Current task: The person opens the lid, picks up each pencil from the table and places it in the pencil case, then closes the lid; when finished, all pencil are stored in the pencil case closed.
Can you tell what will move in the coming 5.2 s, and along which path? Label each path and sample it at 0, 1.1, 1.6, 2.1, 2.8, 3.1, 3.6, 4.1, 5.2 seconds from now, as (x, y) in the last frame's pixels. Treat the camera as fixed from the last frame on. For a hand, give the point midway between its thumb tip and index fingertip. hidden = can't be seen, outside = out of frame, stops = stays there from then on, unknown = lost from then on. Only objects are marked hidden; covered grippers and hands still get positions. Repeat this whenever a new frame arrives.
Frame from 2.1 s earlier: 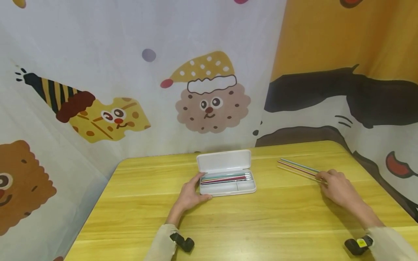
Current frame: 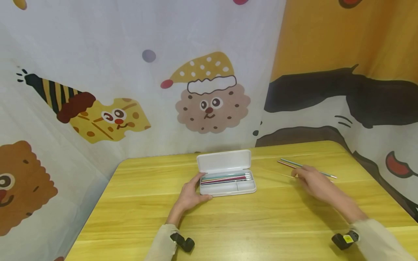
yellow pencil: (276, 173) (250, 173) (238, 174) (229, 175) (225, 176) stops
right hand: (298, 178) (269, 173) (260, 172) (252, 173) (244, 174) (243, 174) (242, 174) (242, 175) (280, 168)

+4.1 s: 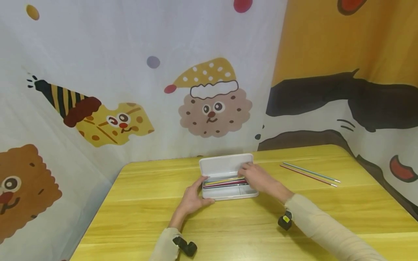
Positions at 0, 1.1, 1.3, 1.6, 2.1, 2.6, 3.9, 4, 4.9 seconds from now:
red pencil: (308, 175) (308, 175) (308, 175) (308, 175) (308, 175) (308, 175) (307, 175) (307, 175) (290, 173)
right hand: (245, 178) (282, 172) (277, 175) (254, 177) (250, 179) (248, 179) (323, 182) (323, 182) (308, 179)

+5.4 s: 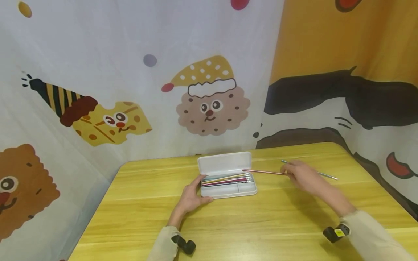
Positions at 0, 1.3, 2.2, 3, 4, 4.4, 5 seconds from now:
red pencil: (268, 173) (227, 180) stops
blue pencil: (318, 173) (318, 173) (318, 173) (308, 170) (306, 169) (300, 168) (283, 167)
right hand: (286, 175) (246, 178) (259, 171) (325, 174) (324, 176) (318, 174) (303, 171)

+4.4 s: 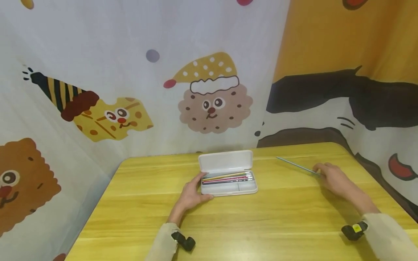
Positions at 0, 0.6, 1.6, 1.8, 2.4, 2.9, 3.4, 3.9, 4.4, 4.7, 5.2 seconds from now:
blue pencil: (302, 167) (285, 166) (246, 170) (242, 171) (230, 173) stops
right hand: (319, 174) (304, 171) (266, 171) (261, 171) (252, 173) (246, 174) (244, 174) (244, 174) (255, 163) (259, 156) (254, 149)

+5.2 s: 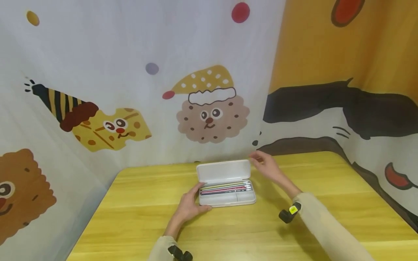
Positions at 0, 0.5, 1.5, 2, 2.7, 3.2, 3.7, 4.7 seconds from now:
white pencil case: (225, 183) (226, 184) (226, 186) (226, 188) (227, 190) stops
left hand: (209, 196) (209, 195) (204, 191) (195, 179) (201, 177) (203, 180) (204, 186) (205, 198)
right hand: (251, 158) (247, 158) (248, 164) (249, 167) (250, 174) (250, 177) (250, 182) (252, 194)

